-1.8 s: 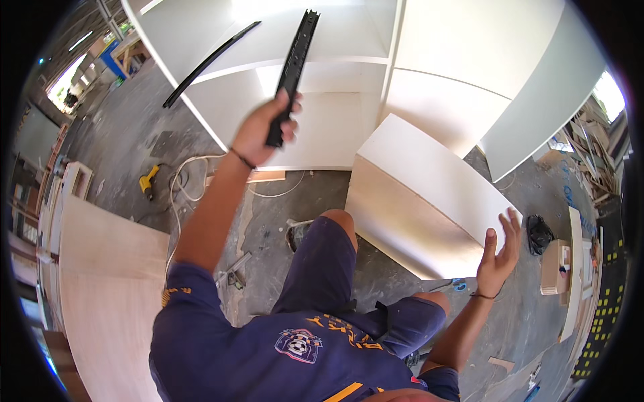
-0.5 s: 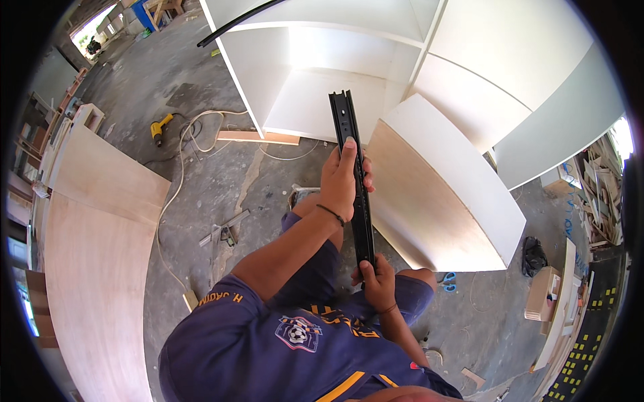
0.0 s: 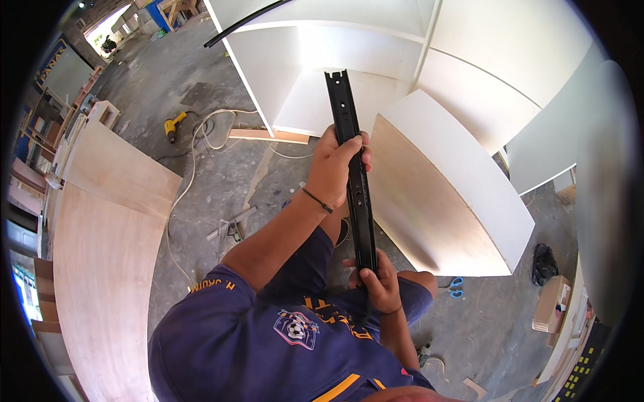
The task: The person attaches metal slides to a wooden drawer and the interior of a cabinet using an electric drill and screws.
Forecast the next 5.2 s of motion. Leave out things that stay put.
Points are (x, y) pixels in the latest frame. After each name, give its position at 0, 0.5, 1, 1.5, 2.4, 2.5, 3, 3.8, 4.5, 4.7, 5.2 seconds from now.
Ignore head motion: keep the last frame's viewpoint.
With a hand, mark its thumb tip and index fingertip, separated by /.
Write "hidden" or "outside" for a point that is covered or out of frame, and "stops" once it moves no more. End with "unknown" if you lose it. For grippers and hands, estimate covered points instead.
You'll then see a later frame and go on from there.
wide black metal drawer slide: (354, 169) (304, 125) (293, 129) (290, 130) (332, 135) (316, 134) (302, 135) (290, 127) (246, 137) (280, 168) (319, 170)
narrow black inner slide rail: hidden (356, 237) (356, 245) (357, 254) (376, 255) (370, 252) (357, 261) (362, 259) (413, 287) (422, 278) (426, 287)
left hand: (359, 133)/(360, 133) (276, 65)/(298, 81) (272, 68)/(288, 76) (255, 66)/(257, 78) (320, 86)/(310, 80) (312, 89)/(300, 87) (307, 106)/(296, 99) (288, 96)/(285, 100) (243, 86)/(252, 85) (284, 148)/(293, 147) (323, 174)/(333, 171)
right hand: (365, 266)/(361, 250) (377, 279)/(373, 268) (363, 283)/(370, 260) (371, 291)/(372, 272) (380, 272)/(384, 264) (376, 270)/(379, 263) (361, 269)/(361, 263) (366, 267)/(363, 267) (418, 308)/(413, 317) (423, 300)/(418, 311) (426, 305)/(419, 315)

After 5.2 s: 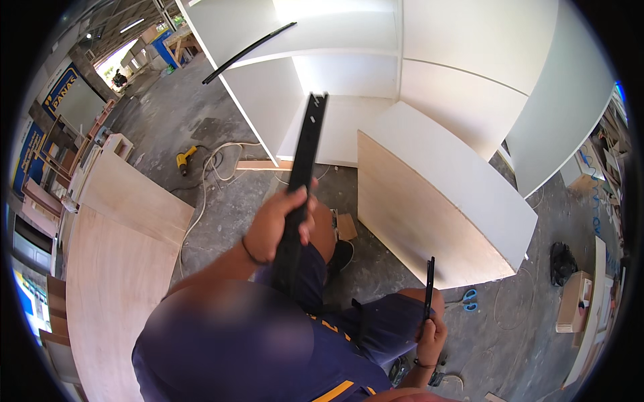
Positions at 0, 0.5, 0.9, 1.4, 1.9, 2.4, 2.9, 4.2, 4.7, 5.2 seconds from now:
wide black metal drawer slide: (300, 186) (322, 34) (338, 30) (341, 30) (353, 30) (355, 40) stops
narrow black inner slide rail: (429, 299) (450, 302) (448, 304) (472, 224) (474, 212) (498, 223) (492, 214) (486, 210) (478, 216) (475, 217)
left hand: (302, 188)/(316, 186) (333, 33)/(322, 34) (337, 36)/(322, 34) (346, 32)/(336, 25) (356, 28)/(345, 18) (481, 207)/(499, 188) (488, 211)/(493, 203) (478, 205)/(486, 200) (476, 218)/(482, 212) (471, 219)/(477, 211)
right hand: (430, 317)/(423, 329) (447, 321)/(438, 332) (435, 325)/(448, 319) (453, 221)/(461, 203) (452, 207)/(457, 195) (540, 260)/(550, 245) (480, 310)/(485, 305) (450, 355)/(448, 356) stops

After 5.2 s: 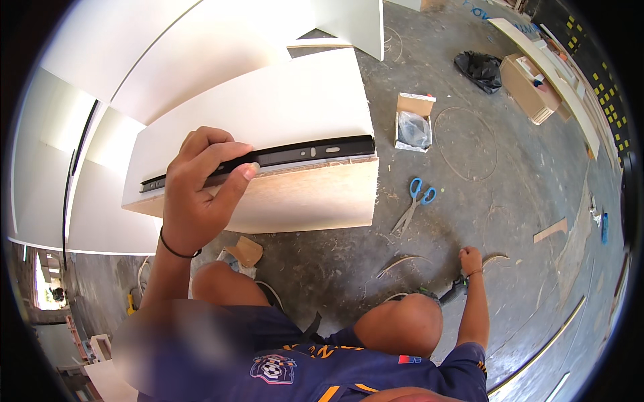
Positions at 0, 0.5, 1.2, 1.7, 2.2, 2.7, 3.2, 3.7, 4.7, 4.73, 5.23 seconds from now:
left hand: (246, 169)/(244, 152) (243, 170)/(242, 153) (251, 171)/(249, 153) (257, 167)/(254, 151) (257, 168)/(253, 149) (261, 172)/(256, 152) (250, 168)/(250, 149) (248, 165)/(247, 150) (260, 173)/(256, 153) (260, 173)/(256, 153) (260, 179)/(256, 157)
right hand: (463, 250)/(462, 253) (460, 251)/(462, 254) (472, 184)/(473, 172) (376, 177)/(362, 154) (370, 171)/(359, 163) (396, 169)/(395, 141) (389, 167)/(390, 148) (385, 166)/(387, 148) (398, 166)/(398, 150) (398, 167)/(399, 150) (402, 171)/(403, 154)

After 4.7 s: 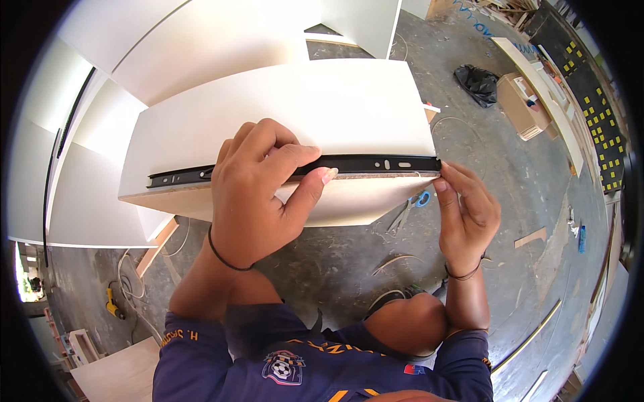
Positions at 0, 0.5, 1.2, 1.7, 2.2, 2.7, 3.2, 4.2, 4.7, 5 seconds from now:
narrow black inner slide rail: (294, 167) (298, 169) (303, 168) (304, 165) (312, 164) (306, 162) (302, 163) (279, 165) (289, 171) (282, 168)
black and green cordless drill: (448, 288) (448, 288) (448, 288) (448, 288) (448, 288) (448, 288) (444, 284) (456, 274) (577, 213) (558, 144)
small metal screw: hidden hidden hidden hidden hidden hidden hidden hidden (490, 148) (418, 150)
left hand: (310, 173)/(313, 152) (311, 180)/(313, 156) (308, 177)/(312, 155) (309, 172)/(313, 154) (308, 171)/(308, 154) (301, 169)/(298, 153) (308, 173)/(304, 157) (324, 166)/(313, 156) (335, 173)/(325, 164) (332, 173)/(321, 166)
right hand: (439, 180)/(442, 166) (442, 184)/(445, 169) (442, 184)/(444, 167) (440, 183)/(442, 167) (434, 180)/(437, 165) (468, 208)/(478, 190) (429, 292)/(426, 297) (462, 268)/(461, 257) (564, 238)/(565, 187) (555, 193)/(546, 111)

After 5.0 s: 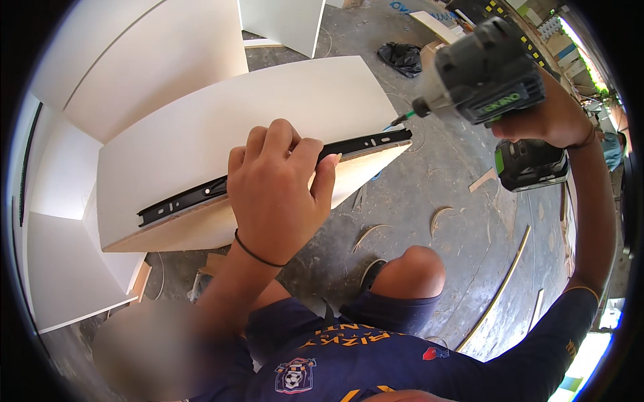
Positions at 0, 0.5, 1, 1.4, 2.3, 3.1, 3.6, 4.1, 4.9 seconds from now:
narrow black inner slide rail: (279, 167) (278, 167) (276, 169) (276, 168) (275, 168) (277, 169) (276, 169) (276, 168) (262, 162)
black and green cordless drill: (498, 100) (488, 95) (482, 96) (480, 96) (472, 82) (473, 86) (466, 88) (462, 89) (482, 121)
small metal screw: (388, 127) (383, 135) (380, 142) (380, 141) (378, 140) (380, 142) (377, 142) (377, 141) hidden
left hand: (326, 160)/(315, 157) (329, 161)/(317, 159) (331, 162)/(316, 163) (331, 163)/(316, 162) (330, 161)/(315, 162) (329, 164)/(317, 164) (328, 162)/(318, 156) (330, 163)/(316, 161) (338, 154)/(324, 152)
right hand: (502, 134)/(484, 79) (495, 137)/(473, 72) (492, 142)/(470, 75) (490, 139)/(470, 71) (495, 124)/(443, 62) (495, 126)/(441, 66) (489, 126)/(441, 69) (489, 129)/(437, 70) (495, 148)/(488, 87)

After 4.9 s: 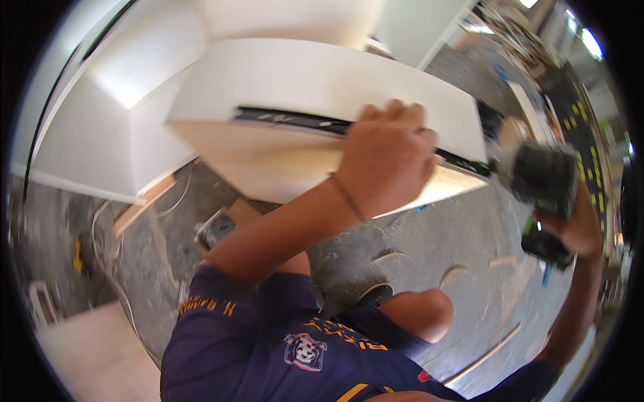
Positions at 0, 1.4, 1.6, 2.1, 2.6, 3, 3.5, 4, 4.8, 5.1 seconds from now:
black and green cordless drill: (543, 191) (419, 246) (407, 251) (399, 249) (393, 245) (393, 248) (406, 239) (407, 236) (394, 236) (404, 236)
small metal screw: hidden hidden hidden hidden hidden hidden hidden (325, 217) (308, 215) (317, 187)
left hand: (433, 160)/(423, 152) (231, 217)/(231, 216) (231, 218)/(230, 217) (234, 216)/(231, 216) (233, 218)/(232, 218) (227, 216)/(225, 217) (227, 193)/(223, 194) (314, 215)/(318, 207) (296, 214)/(302, 209) (307, 218)/(318, 193)
right hand: (543, 220)/(556, 169) (410, 269)/(411, 244) (399, 270)/(398, 243) (392, 270)/(392, 242) (389, 264)/(386, 239) (393, 266)/(391, 241) (395, 260)/(397, 232) (386, 263)/(388, 231) (370, 261)/(369, 227) (372, 259)/(374, 223)

